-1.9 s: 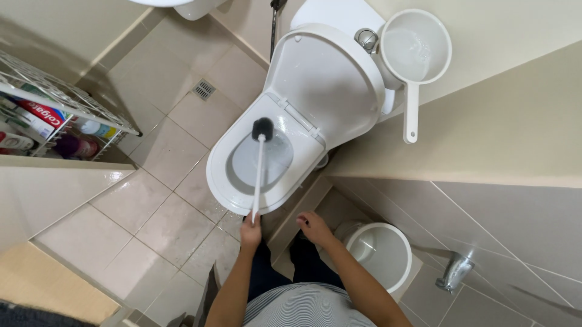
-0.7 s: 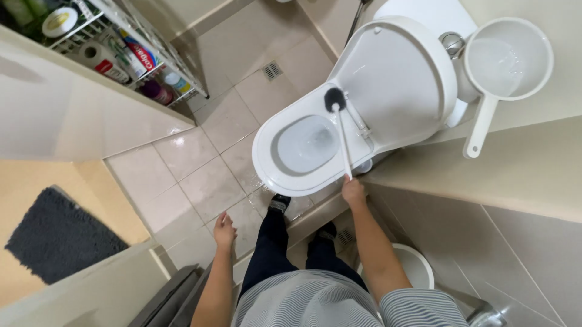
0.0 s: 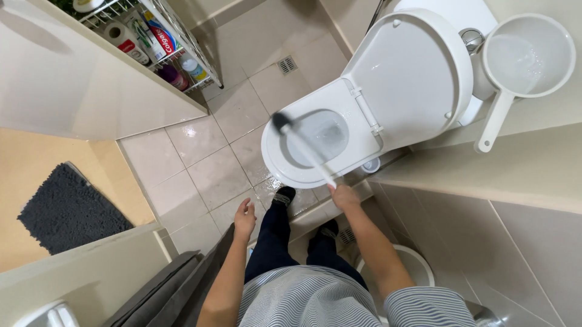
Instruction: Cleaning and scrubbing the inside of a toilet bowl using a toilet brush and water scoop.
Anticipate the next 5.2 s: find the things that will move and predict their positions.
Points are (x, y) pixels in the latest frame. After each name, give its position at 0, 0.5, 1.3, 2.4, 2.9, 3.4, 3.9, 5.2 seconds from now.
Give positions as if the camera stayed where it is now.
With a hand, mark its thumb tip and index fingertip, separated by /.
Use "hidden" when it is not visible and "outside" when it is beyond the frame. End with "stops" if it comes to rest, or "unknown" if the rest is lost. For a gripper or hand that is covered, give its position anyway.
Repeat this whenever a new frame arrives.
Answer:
white toilet brush with black bristles: (305, 150) (299, 158) (302, 161) (346, 136) (373, 168) (361, 189) (348, 208) (328, 206)
left hand: (253, 203)/(250, 198) (251, 206)/(251, 203) (252, 208)/(252, 205) (256, 203)/(257, 200) (258, 204)/(260, 201) (261, 206)/(263, 201) (268, 213)/(270, 208) (275, 211)/(273, 206)
right hand: (330, 183)/(338, 188) (329, 186)/(339, 190) (335, 188)/(345, 192) (360, 173)/(369, 182) (382, 204)/(386, 215) (374, 228)/(380, 238) (373, 247)/(382, 252) (350, 236)/(357, 246)

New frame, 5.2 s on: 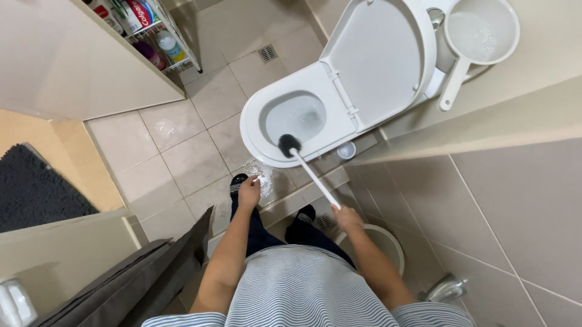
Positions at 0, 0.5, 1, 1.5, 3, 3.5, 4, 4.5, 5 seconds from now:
white toilet brush with black bristles: (312, 175) (289, 160) (280, 171) (279, 156) (284, 155) (288, 164) (298, 164) (318, 164) (339, 159)
white toilet seat: (296, 117) (296, 117) (296, 117) (296, 117) (296, 117) (296, 117) (299, 111) (306, 103) (313, 97)
left hand: (258, 180)/(256, 176) (250, 186)/(248, 182) (246, 188)/(244, 186) (237, 191)/(236, 189) (240, 195)/(241, 192) (239, 196)/(240, 194) (245, 184)/(245, 182) (276, 146)/(274, 137) (296, 130)/(297, 125)
right hand: (333, 204)/(339, 215) (307, 189)/(315, 195) (311, 192)/(321, 193) (308, 173)/(320, 174) (293, 177)/(296, 190) (296, 177)/(298, 192) (312, 181)/(315, 198) (339, 186)/(341, 206) (346, 197)/(345, 213)

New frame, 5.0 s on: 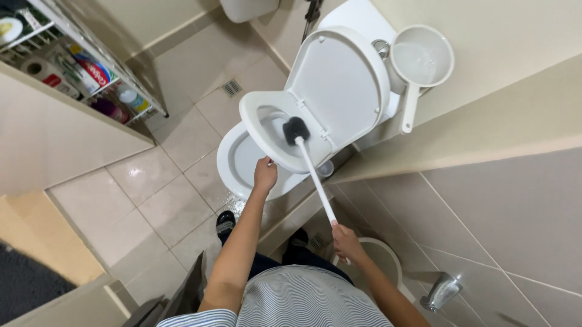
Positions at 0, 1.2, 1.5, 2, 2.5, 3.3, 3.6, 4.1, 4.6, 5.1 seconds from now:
white toilet brush with black bristles: (318, 187) (362, 186) (360, 160) (328, 115) (310, 120) (312, 122) (307, 118) (308, 119) (317, 113) (306, 122)
white toilet seat: (285, 130) (338, 94) stops
left hand: (273, 165)/(273, 160) (299, 154)/(298, 142) (276, 185)/(274, 176) (265, 191)/(265, 183) (251, 199)/(252, 192) (237, 200)/(239, 194) (235, 201)/(238, 195) (233, 208)/(234, 201) (234, 211)/(235, 204) (237, 210)/(238, 204)
right hand: (332, 223)/(334, 239) (360, 240)/(358, 248) (356, 212)/(354, 219) (329, 150)/(326, 165) (315, 151)/(321, 161) (314, 155)/(306, 166) (309, 142)/(302, 154) (307, 152)/(303, 162) (316, 162)/(315, 170) (310, 153)/(307, 164)

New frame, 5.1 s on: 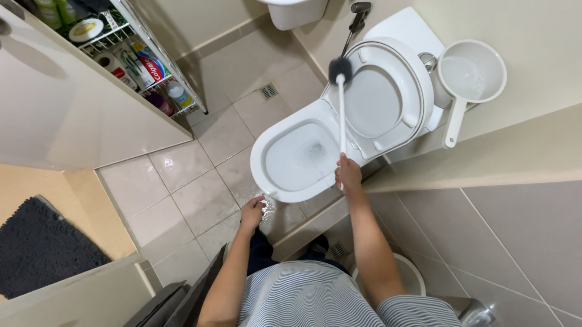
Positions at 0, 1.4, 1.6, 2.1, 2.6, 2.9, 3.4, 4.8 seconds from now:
white toilet brush with black bristles: (342, 122) (343, 123) (352, 110) (355, 106) (349, 154) (348, 157) (366, 195) (370, 196)
left hand: (263, 203)/(265, 197) (269, 198)/(272, 191) (267, 199)/(270, 193) (266, 202)/(268, 197) (269, 202)/(271, 197) (270, 202)/(272, 197) (266, 203)/(269, 197) (286, 199)/(289, 194)
right hand: (342, 154)/(338, 165) (347, 158)/(352, 167) (352, 159)/(353, 167) (347, 158)/(351, 166) (351, 190)/(355, 197) (351, 192)/(355, 198) (368, 228)/(373, 236) (371, 235)/(371, 244)

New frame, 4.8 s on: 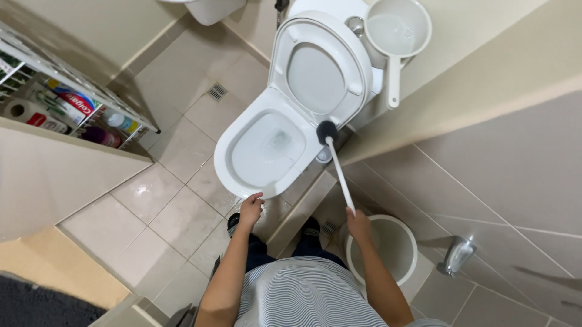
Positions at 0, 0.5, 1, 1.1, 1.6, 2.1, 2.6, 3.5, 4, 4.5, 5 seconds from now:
white toilet brush with black bristles: (339, 173) (347, 173) (353, 170) (348, 171) (334, 181) (301, 133) (259, 150) (301, 126) (329, 164) (335, 174) (330, 178)
left hand: (260, 200)/(262, 194) (264, 200)/(267, 194) (262, 200)/(264, 194) (261, 202)/(264, 196) (251, 207)/(254, 201) (241, 211)/(243, 206) (237, 212)/(238, 207) (241, 214)/(242, 209) (250, 213)/(251, 208) (259, 215)/(261, 210) (259, 217)/(262, 212)
right hand: (350, 209)/(353, 218) (356, 206)/(349, 216) (358, 213)/(354, 224) (354, 210)/(352, 221) (341, 210)/(346, 217) (311, 160)/(318, 168) (285, 170)/(295, 174) (316, 153)/(324, 160) (338, 195)/(342, 204) (349, 205)/(352, 212) (345, 208)/(352, 211)

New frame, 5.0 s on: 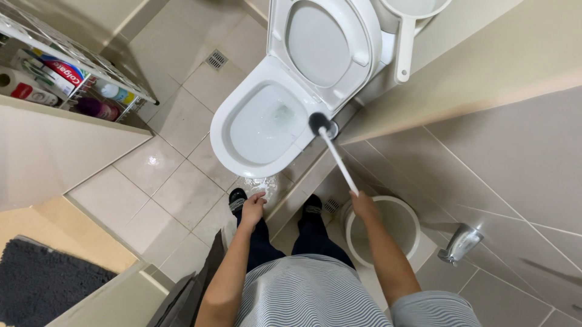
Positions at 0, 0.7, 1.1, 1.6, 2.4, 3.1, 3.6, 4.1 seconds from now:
white toilet brush with black bristles: (336, 157) (320, 170) (329, 174) (279, 179) (256, 147) (291, 113) (265, 119) (256, 129)
left hand: (262, 199)/(265, 193) (257, 204)/(259, 197) (255, 201)/(257, 195) (254, 205)/(256, 199) (241, 211)/(242, 205) (231, 210)/(233, 203) (229, 207)/(231, 200) (230, 203)/(232, 197)
right hand: (351, 189)/(359, 191) (339, 199)/(347, 205) (354, 205)/(361, 207) (310, 206)/(319, 205) (286, 169)/(296, 167) (308, 139)/(318, 146) (290, 147)/(301, 148) (290, 148)/(300, 146)

